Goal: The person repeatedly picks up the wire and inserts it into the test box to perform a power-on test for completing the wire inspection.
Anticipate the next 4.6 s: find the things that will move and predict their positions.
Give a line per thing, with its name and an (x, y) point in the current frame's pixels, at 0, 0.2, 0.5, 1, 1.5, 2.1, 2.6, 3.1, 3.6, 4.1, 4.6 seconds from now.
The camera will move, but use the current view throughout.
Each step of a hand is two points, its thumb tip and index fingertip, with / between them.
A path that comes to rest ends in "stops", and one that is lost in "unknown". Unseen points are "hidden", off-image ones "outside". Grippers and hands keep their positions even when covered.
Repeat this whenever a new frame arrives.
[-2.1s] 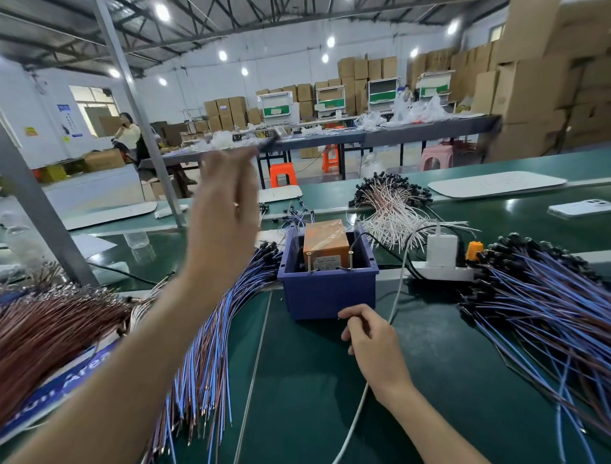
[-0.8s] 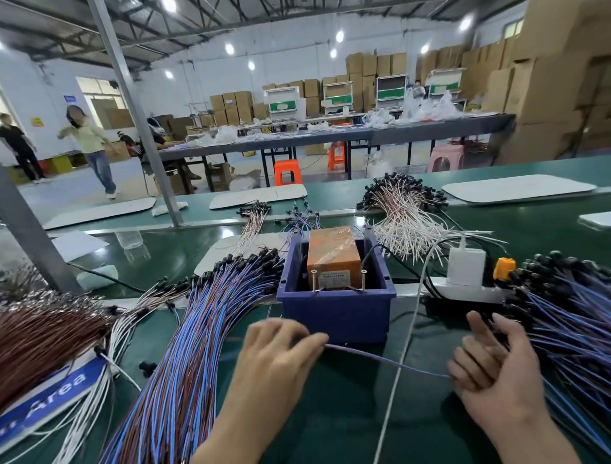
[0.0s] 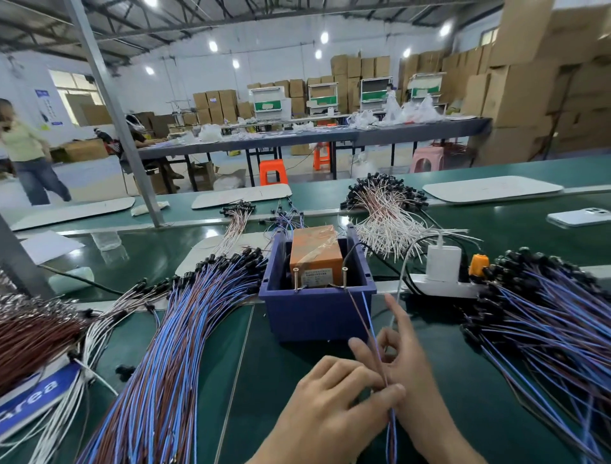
blue and brown wire with black indicator lamp: (390, 421) (386, 426) (379, 433) (367, 428) (360, 430) (363, 429) (380, 429) (357, 417) (339, 396) (340, 403) (343, 407)

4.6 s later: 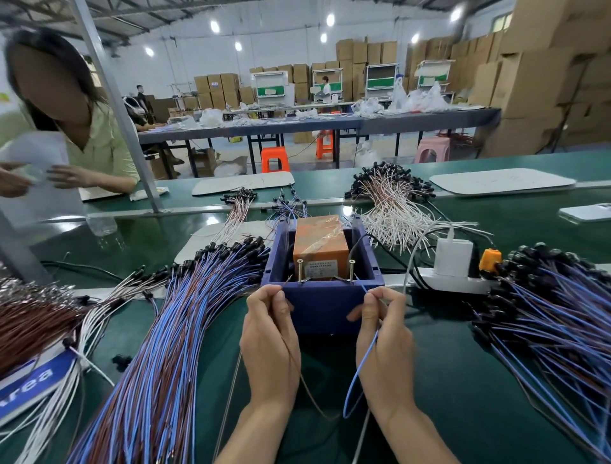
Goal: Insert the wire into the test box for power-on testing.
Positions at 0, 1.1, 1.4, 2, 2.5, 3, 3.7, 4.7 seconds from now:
blue and brown wire with black indicator lamp: (346, 407) (345, 410) (344, 409) (345, 409) (349, 408) (326, 425) (367, 391) (376, 392)
left hand: (281, 297)/(287, 296) (286, 299)/(290, 296) (286, 299)/(289, 295) (285, 300)/(288, 296) (277, 298)/(284, 290) (267, 313)/(272, 293) (227, 333)/(230, 299) (334, 347)/(332, 343)
right hand: (368, 300)/(364, 303) (367, 298)/(361, 301) (366, 300)/(362, 301) (364, 300)/(361, 302) (357, 303)/(354, 304) (366, 312)/(359, 306) (453, 325)/(449, 322) (471, 321)/(466, 316)

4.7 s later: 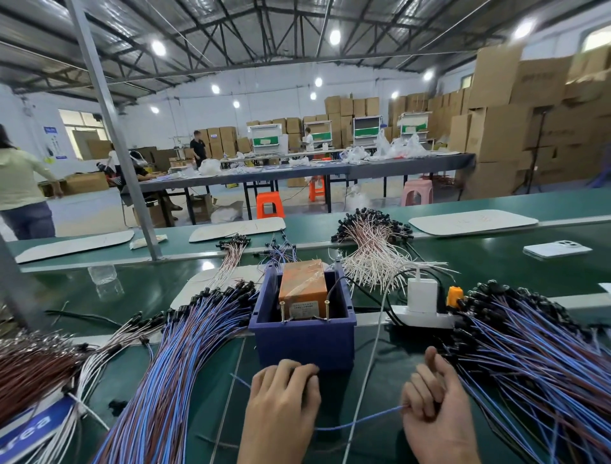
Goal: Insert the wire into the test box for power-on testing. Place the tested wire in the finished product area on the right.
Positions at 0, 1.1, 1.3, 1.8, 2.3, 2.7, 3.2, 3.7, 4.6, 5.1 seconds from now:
blue and brown wire with black indicator lamp: (353, 422) (418, 294) (432, 301) (584, 329) hidden hidden hidden hidden hidden hidden
blue and brown wire with black indicator lamp: hidden hidden hidden hidden hidden hidden hidden hidden (201, 250) (284, 445)
left hand: (315, 381)/(314, 377) (372, 199)/(369, 210) (369, 196)/(372, 205) (469, 258)/(471, 268) (435, 349)/(449, 354) (306, 391)/(319, 397) (179, 324)/(180, 328) (199, 311)/(196, 319) (205, 244)/(207, 247) (365, 386)/(362, 376)
right hand: (434, 352)/(427, 347) (375, 354)/(334, 357) (438, 353)/(403, 372) outside (579, 380)/(559, 352) (348, 390)/(335, 374) (330, 381)/(321, 366) (335, 375)/(324, 363) (351, 357)/(336, 347) (362, 352)/(361, 340)

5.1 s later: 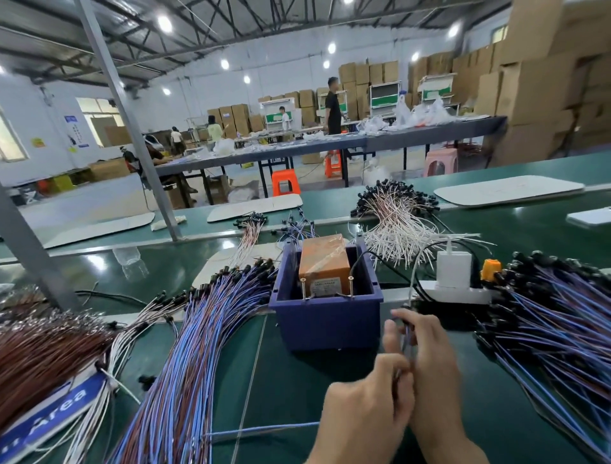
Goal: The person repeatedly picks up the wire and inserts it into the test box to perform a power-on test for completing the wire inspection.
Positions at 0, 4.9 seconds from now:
blue and brown wire with black indicator lamp: (310, 424) (379, 411)
left hand: (395, 366)/(392, 356) (339, 344)/(331, 351)
right hand: (390, 330)/(389, 318) (345, 329)/(360, 365)

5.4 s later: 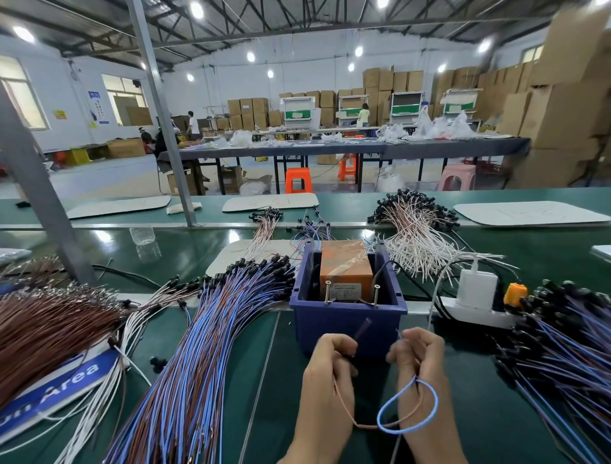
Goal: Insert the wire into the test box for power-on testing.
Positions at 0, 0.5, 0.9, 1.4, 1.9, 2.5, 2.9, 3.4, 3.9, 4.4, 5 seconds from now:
blue and brown wire with black indicator lamp: (396, 429) (382, 407) (360, 419) (362, 424) (360, 427) (359, 426) (359, 426) (359, 427) (363, 437) (370, 416) outside
left hand: (337, 355)/(360, 351) (311, 334)/(321, 314) (326, 321)/(326, 316) (324, 319)/(326, 324) (327, 320)/(327, 326) (327, 322)/(327, 326) (328, 322)/(328, 326) (328, 322)/(328, 327) (322, 324)/(324, 323) (310, 337)/(316, 340) (278, 388)/(295, 372)
right hand: (403, 346)/(398, 336) (398, 329)/(388, 329) (389, 312)/(383, 315) (383, 315)/(381, 314) (381, 314)/(379, 316) (382, 315)/(379, 316) (382, 314)/(379, 315) (382, 315)/(379, 317) (378, 323)/(377, 325) (386, 354)/(376, 336) (446, 376)/(431, 374)

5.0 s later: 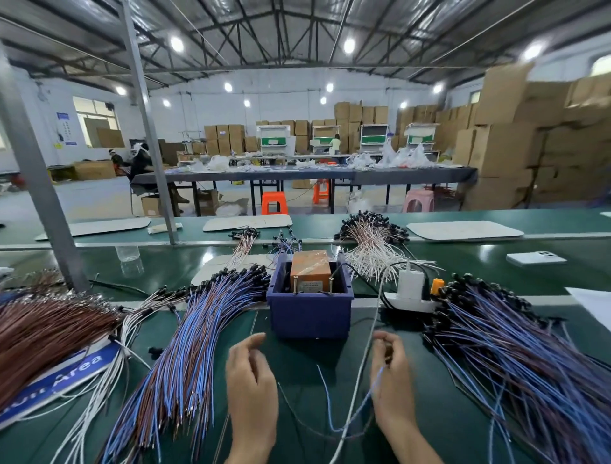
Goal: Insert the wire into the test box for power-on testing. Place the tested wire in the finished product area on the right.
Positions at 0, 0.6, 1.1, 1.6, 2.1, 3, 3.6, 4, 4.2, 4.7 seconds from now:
blue and brown wire with black indicator lamp: (348, 424) (422, 265) (496, 260) hidden hidden hidden hidden hidden hidden hidden
blue and brown wire with black indicator lamp: hidden hidden hidden hidden hidden hidden (227, 255) (286, 285) (332, 316) (368, 348)
left hand: (258, 351)/(271, 336) (417, 225)/(417, 235) (456, 230)/(464, 242) (454, 302)/(455, 299) (318, 337)/(330, 337) (222, 290)/(221, 294) (203, 249)/(211, 247) (271, 269)/(278, 277) (317, 295)/(327, 306) (364, 348)/(363, 338)
right hand: (379, 338)/(369, 337) (436, 204)/(450, 175) (532, 274)/(524, 282) (536, 321)/(533, 311) (346, 325)/(339, 318) (336, 337)/(325, 336) (339, 334)/(327, 333) (356, 311)/(361, 295) (369, 307)/(406, 284) (387, 304)/(377, 321)

